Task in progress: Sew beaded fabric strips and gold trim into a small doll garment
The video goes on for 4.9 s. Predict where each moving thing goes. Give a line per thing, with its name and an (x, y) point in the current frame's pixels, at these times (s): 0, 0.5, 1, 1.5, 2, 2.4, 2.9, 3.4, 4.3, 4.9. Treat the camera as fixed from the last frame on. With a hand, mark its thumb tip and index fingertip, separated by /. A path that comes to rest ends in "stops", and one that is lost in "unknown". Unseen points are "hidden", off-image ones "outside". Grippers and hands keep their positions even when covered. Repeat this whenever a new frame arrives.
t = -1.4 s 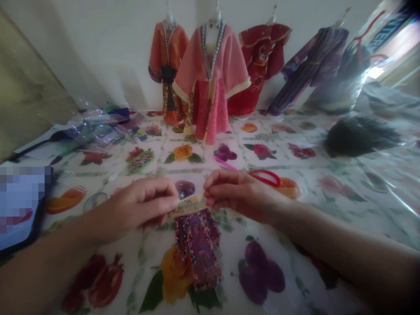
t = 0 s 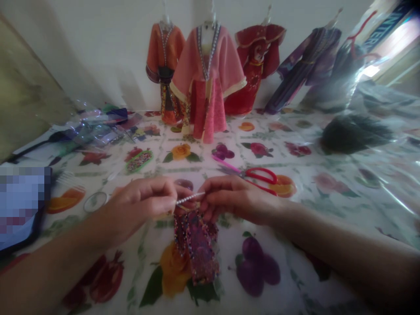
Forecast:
thin silver bead strip: (190, 198) (189, 192) (185, 195) (187, 196) (190, 196) (194, 189) (196, 191) (193, 191) (190, 188) (204, 191)
left hand: (178, 201)/(172, 212) (177, 193)/(171, 206) (175, 191)/(162, 207) (178, 189)/(162, 207) (177, 192)/(172, 204) (181, 187)/(177, 195) (179, 192)/(178, 198) (176, 193)/(180, 198) (174, 186)/(170, 194) (189, 201)/(197, 207)
right hand: (206, 200)/(201, 199) (206, 186)/(210, 193) (207, 191)/(208, 196) (204, 190)/(209, 197) (205, 190)/(209, 196) (209, 182)/(215, 190) (207, 180)/(205, 191) (207, 177)/(211, 187) (215, 171)/(217, 176) (214, 177)/(219, 191)

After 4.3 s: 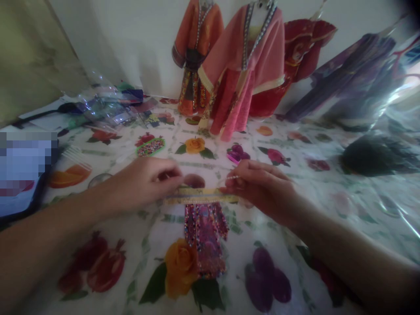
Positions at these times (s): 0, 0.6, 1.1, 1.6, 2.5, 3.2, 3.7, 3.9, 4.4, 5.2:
thin silver bead strip: (209, 186) (229, 192) (227, 192) (203, 187) (202, 192) stops
left hand: (190, 180)/(182, 188) (206, 200)/(214, 206) (215, 206)/(207, 214) (193, 187)/(182, 196) (185, 189)/(186, 192) (185, 189)/(178, 196) (186, 190)/(178, 196) (186, 190)/(179, 197) (185, 191)/(183, 195) (187, 189)/(186, 193)
right hand: (242, 171)/(243, 178) (247, 179)/(253, 195) (242, 181)/(245, 195) (225, 184)/(226, 190) (223, 187)/(225, 195) (219, 185)/(222, 192) stops

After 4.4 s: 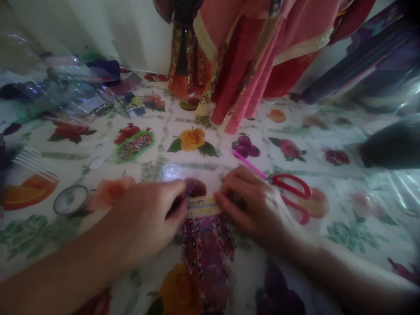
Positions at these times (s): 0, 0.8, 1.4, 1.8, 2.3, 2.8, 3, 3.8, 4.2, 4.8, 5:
thin silver bead strip: (202, 199) (202, 200) (205, 198) (199, 201) (200, 201) (193, 201) (192, 202) (191, 201) (190, 200) (187, 198) (185, 198)
left hand: (181, 202)/(180, 205) (184, 200)/(183, 201) (188, 200)/(192, 200) (183, 201)/(181, 207) (186, 200)/(191, 198) (183, 201)/(184, 203) (180, 201)/(176, 208) (179, 203)/(173, 211) (177, 202)/(173, 208) (174, 196)/(166, 206) (173, 194)/(163, 208)
right hand: (222, 193)/(227, 201) (222, 194)/(226, 200) (233, 188)/(233, 186) (228, 214)/(211, 215) (226, 213)/(210, 206) (218, 220)/(198, 203) (216, 219)/(197, 204) (216, 219)/(197, 204) (216, 219)/(197, 204) (208, 224)/(192, 202) (207, 224)/(192, 203)

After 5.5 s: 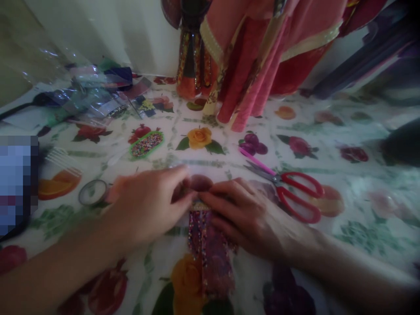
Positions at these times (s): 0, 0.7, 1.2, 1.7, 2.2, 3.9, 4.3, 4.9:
thin silver bead strip: (196, 195) (195, 195) (196, 195) (203, 201) stops
left hand: (188, 190)/(182, 189) (177, 196)/(176, 199) (184, 193)/(176, 198) (169, 235)/(194, 209) unknown
right hand: (214, 219)/(200, 198) (214, 218)/(200, 198) (215, 218)/(200, 197) (215, 220)/(200, 196) (215, 220)/(199, 196) (225, 217)/(217, 192) (240, 207)/(232, 189) (220, 231)/(211, 195)

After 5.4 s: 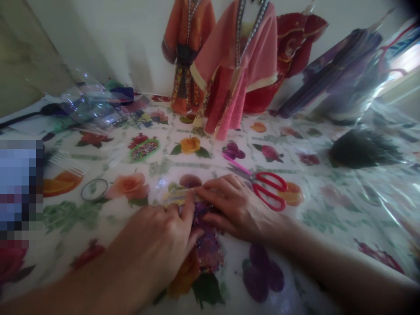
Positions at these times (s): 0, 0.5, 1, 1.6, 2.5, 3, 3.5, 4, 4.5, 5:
thin silver bead strip: (189, 191) (189, 191) (189, 191) (189, 191) (189, 191) (189, 191) (193, 193) (195, 193) stops
left hand: (188, 223)/(188, 197) (187, 223)/(189, 199) (192, 225)/(191, 199) (192, 222)/(190, 198) (174, 190)/(171, 188) (172, 188)/(169, 191) (179, 200)/(177, 200) (188, 188)/(178, 186) (182, 194)/(179, 193) (178, 197)/(174, 199)

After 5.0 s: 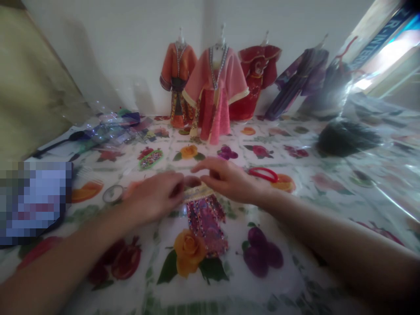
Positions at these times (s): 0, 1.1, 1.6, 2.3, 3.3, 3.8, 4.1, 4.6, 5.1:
left hand: (181, 193)/(178, 195) (184, 197)/(184, 193) (183, 192)/(186, 189) (185, 193)/(189, 182) (189, 195)/(188, 198) (191, 195)/(191, 197) (191, 196)/(188, 198) (186, 193)/(189, 193) (185, 192)/(187, 194)
right hand: (204, 176)/(193, 171) (202, 194)/(186, 190) (200, 195)/(193, 199) (197, 193)/(192, 197) (198, 193)/(196, 192) (198, 196)/(197, 193) (198, 196)/(196, 196) (199, 194)/(196, 194) (202, 191)/(197, 193)

